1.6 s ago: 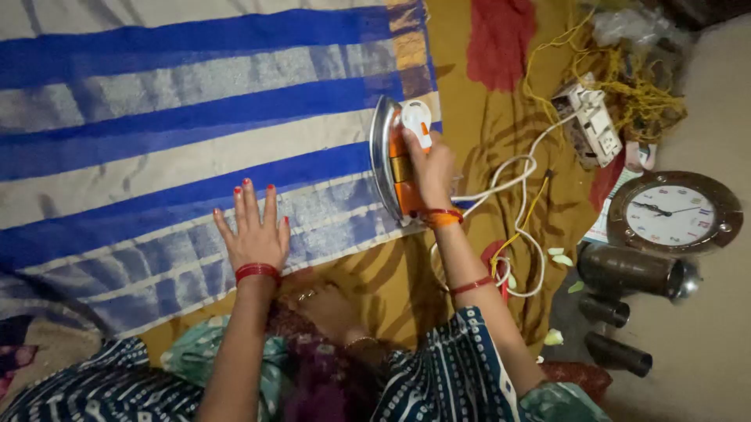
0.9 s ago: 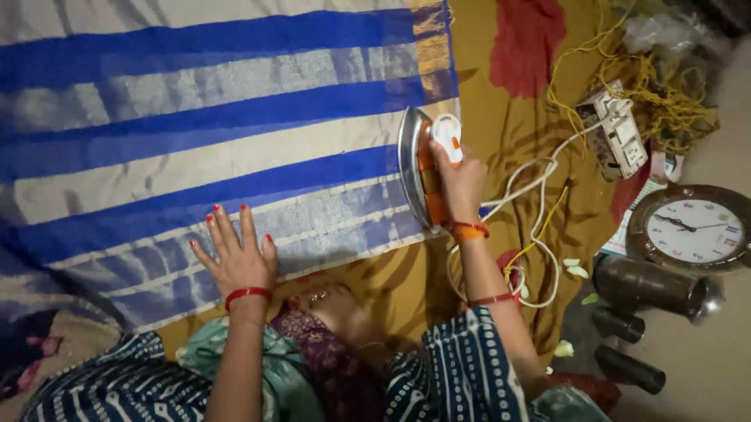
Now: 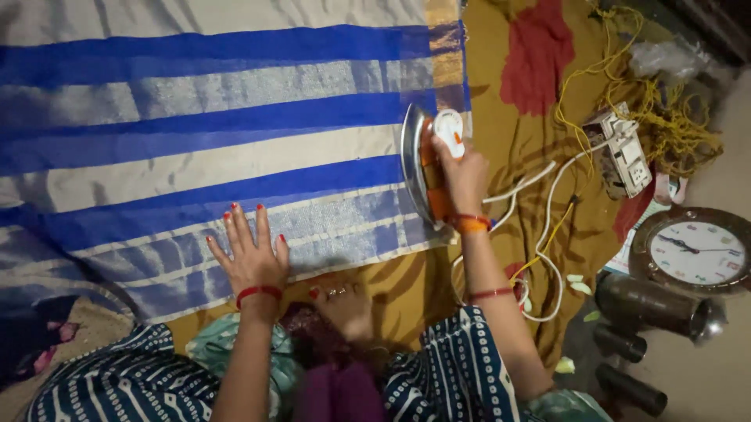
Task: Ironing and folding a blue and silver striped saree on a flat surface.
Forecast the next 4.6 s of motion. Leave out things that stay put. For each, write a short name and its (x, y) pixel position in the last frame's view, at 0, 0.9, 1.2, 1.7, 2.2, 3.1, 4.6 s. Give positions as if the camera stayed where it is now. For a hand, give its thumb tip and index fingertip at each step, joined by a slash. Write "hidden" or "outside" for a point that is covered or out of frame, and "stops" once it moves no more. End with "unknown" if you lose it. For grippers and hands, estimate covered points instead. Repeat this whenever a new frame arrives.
orange and white electric iron: (432, 164) (417, 165) (411, 183) (405, 181) (401, 194) (399, 183) (403, 171)
left hand: (277, 238)/(257, 205) (252, 249)/(226, 217) stops
right hand: (435, 140)/(451, 147) (418, 141)/(433, 143) (413, 163)/(423, 156) (402, 164)/(422, 164) (400, 181)/(421, 179) (399, 166)/(416, 166) (399, 152)/(415, 149)

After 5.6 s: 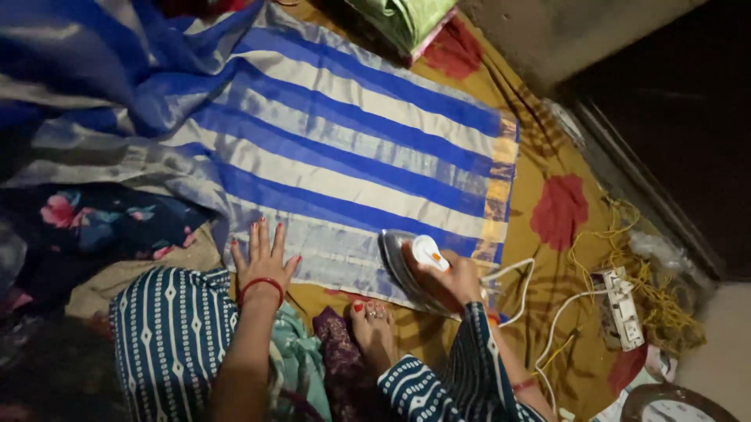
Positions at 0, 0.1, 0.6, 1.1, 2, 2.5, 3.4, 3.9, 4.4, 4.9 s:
orange and white electric iron: (419, 270) (411, 249) (400, 265) (376, 250) (390, 207) (419, 250) (464, 223) (492, 171) (479, 191) (488, 149)
left hand: (297, 258)/(280, 223) (299, 257)/(282, 222) (302, 257)/(286, 223) (305, 248)/(294, 217) (295, 231)/(285, 200) (346, 237)/(341, 206) (357, 207)/(348, 178) stops
right hand: (423, 266)/(434, 254) (411, 249)/(423, 236) (395, 272)/(403, 250) (362, 251)/(375, 230) (391, 199)/(404, 198) (425, 251)/(436, 256) (472, 212)/(478, 221) (504, 155)/(509, 167) (492, 177)/(493, 188) (500, 130)/(504, 143)

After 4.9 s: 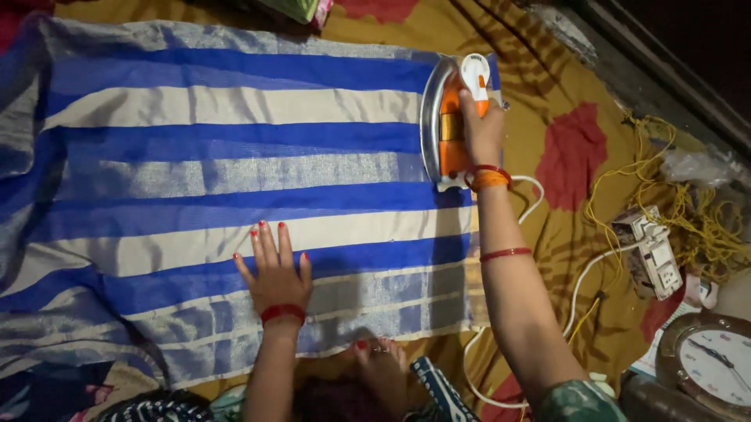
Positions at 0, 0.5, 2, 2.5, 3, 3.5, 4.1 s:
orange and white electric iron: (454, 121) (424, 191) (387, 119) (373, 199) (349, 109) (346, 185) (300, 102)
left hand: (303, 255)/(279, 224) (301, 257)/(279, 224) (305, 257)/(282, 226) (248, 268)/(218, 237) (242, 270)/(210, 244) (241, 271)/(208, 243) (246, 267)/(211, 241)
right hand: (465, 93)/(475, 105) (432, 177)/(443, 182) (390, 96)/(407, 108) (374, 188)/(395, 191) (347, 84)/(369, 93) (347, 179)/(365, 173) (293, 79)/(318, 81)

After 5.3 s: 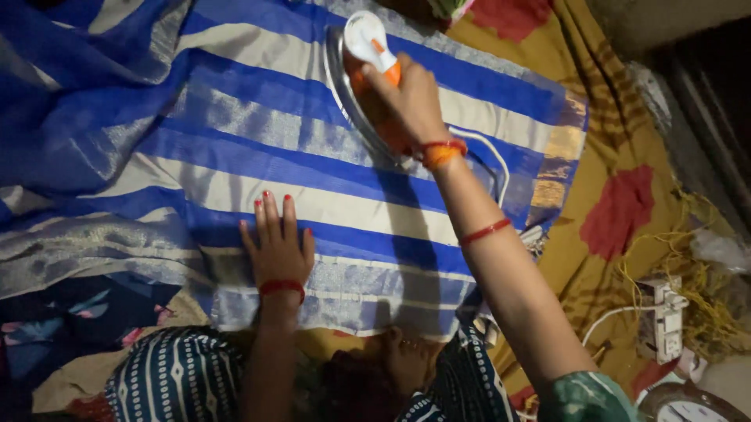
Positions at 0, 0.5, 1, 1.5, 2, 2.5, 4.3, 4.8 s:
orange and white electric iron: (368, 94) (345, 127) (345, 135) (339, 143) (346, 155) (347, 157) hidden (408, 258)
left hand: (308, 230)/(287, 195) (308, 230)/(286, 194) (307, 230)/(285, 195) (309, 229)/(286, 192) (308, 231)/(287, 195) (309, 228)/(286, 193) (292, 259)/(283, 247) (342, 239)/(319, 212)
right hand: (368, 67)/(390, 71) (339, 113)/(361, 108) (339, 124)/(361, 117) (334, 136)/(355, 126) (340, 154)/(360, 142) (341, 157)/(359, 138) unknown

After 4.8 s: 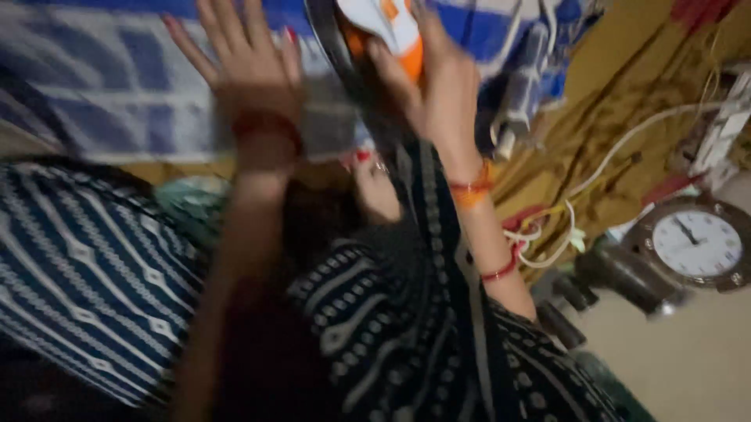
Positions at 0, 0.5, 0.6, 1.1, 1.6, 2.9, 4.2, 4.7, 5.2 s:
orange and white electric iron: (373, 47) (364, 70) (356, 40) outside outside (384, 118) (316, 100) (301, 88) (268, 47)
left hand: (285, 32)/outside (296, 52)/(262, 9) (291, 34)/outside (272, 15)/outside (251, 44)/outside (246, 78)/(192, 16) (221, 80)/(174, 18) (221, 79)/(176, 18) (215, 80)/(173, 17)
right hand: (374, 46)/(409, 3) (385, 53)/(390, 48) (355, 22)/(369, 8) outside (331, 14)/outside (378, 172)/(407, 131) (300, 137)/(337, 95) (280, 126)/(319, 86) (238, 81)/(266, 18)

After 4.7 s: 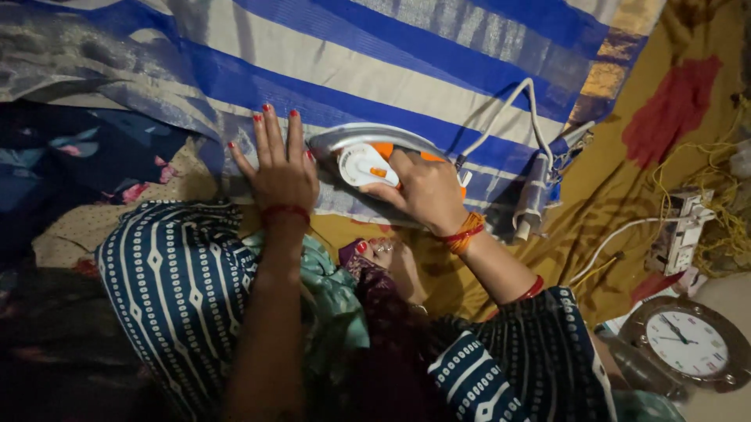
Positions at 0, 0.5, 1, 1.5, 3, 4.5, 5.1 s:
orange and white electric iron: (383, 165) (375, 137) (386, 162) (382, 105) (460, 128) (530, 203) (675, 161)
left hand: (308, 156)/(292, 113) (303, 156)/(290, 112) (315, 134)/(294, 94) (323, 135)/(297, 92) (366, 133)/(348, 87) stops
right hand: (364, 190)/(394, 165) (353, 156)/(375, 120) (369, 182)/(396, 159) (369, 110)/(408, 99) (462, 124)/(487, 124) (558, 220)/(571, 212) (711, 175)/(713, 185)

